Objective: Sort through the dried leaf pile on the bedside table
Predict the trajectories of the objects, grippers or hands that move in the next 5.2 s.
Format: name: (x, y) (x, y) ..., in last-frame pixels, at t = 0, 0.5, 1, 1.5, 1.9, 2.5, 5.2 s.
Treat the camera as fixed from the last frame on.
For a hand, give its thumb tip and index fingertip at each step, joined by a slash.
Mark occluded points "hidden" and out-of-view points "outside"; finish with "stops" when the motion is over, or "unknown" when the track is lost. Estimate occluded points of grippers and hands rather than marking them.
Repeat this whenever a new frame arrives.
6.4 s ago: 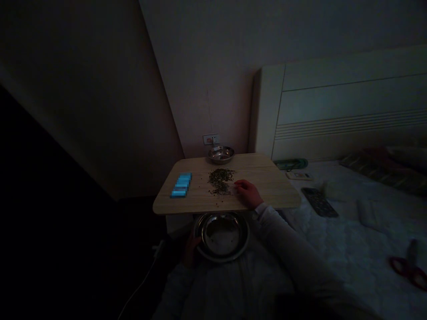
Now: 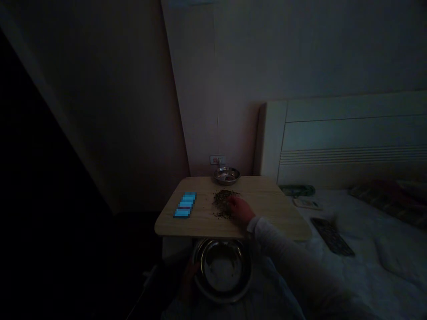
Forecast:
clear plastic scraper: (222, 204) (207, 211) (205, 215) (211, 223) (220, 218) (239, 210) (228, 219)
right hand: (229, 204)/(226, 204) (216, 205)/(213, 205) (214, 212)/(211, 213) (221, 221)/(216, 222) unknown

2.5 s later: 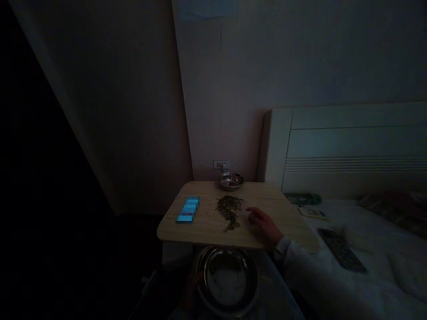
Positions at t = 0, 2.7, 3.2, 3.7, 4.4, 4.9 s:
clear plastic scraper: (243, 217) (231, 226) (230, 228) (225, 231) (223, 235) (233, 224)
right hand: (248, 215)/(243, 211) (238, 230)/(237, 231) (237, 231)/(235, 232) (233, 231)/(230, 229) (231, 234)/(227, 230) (238, 223)/(232, 221)

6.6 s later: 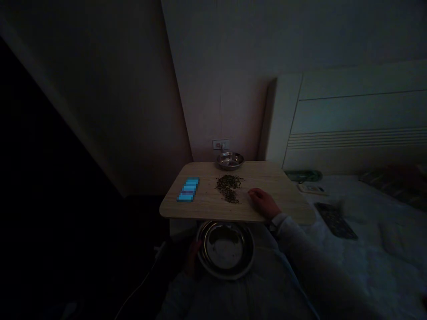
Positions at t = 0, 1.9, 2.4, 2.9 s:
clear plastic scraper: (243, 196) (240, 201) (238, 204) (231, 210)
right hand: (249, 194)/(247, 195) (246, 198)/(246, 203) (244, 201)/(245, 207) (239, 207)/(238, 210)

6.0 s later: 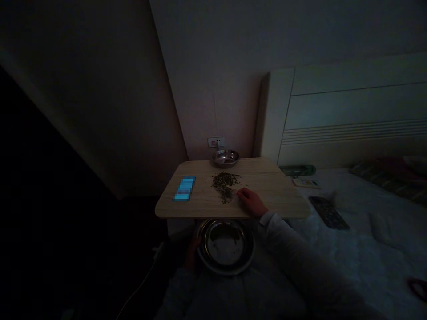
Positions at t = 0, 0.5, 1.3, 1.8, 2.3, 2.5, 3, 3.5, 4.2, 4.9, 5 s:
clear plastic scraper: (232, 196) (235, 199) (235, 198) (235, 197) (233, 196) (228, 194) (223, 203) (223, 208) (232, 191) (228, 193) (228, 193)
right hand: (238, 193)/(238, 198) (241, 197)/(241, 201) (240, 198)/(240, 202) (241, 195)/(241, 200) (238, 194)/(238, 199) (233, 193)/(232, 197) (229, 199)/(228, 202) (228, 205)/(230, 210) (236, 188)/(235, 191) stops

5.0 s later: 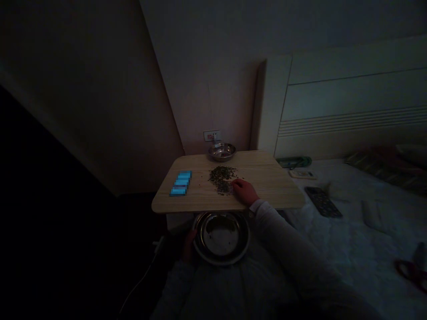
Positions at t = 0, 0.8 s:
clear plastic scraper: (225, 187) (238, 186)
right hand: (233, 185)/(229, 187) (244, 183)/(244, 188)

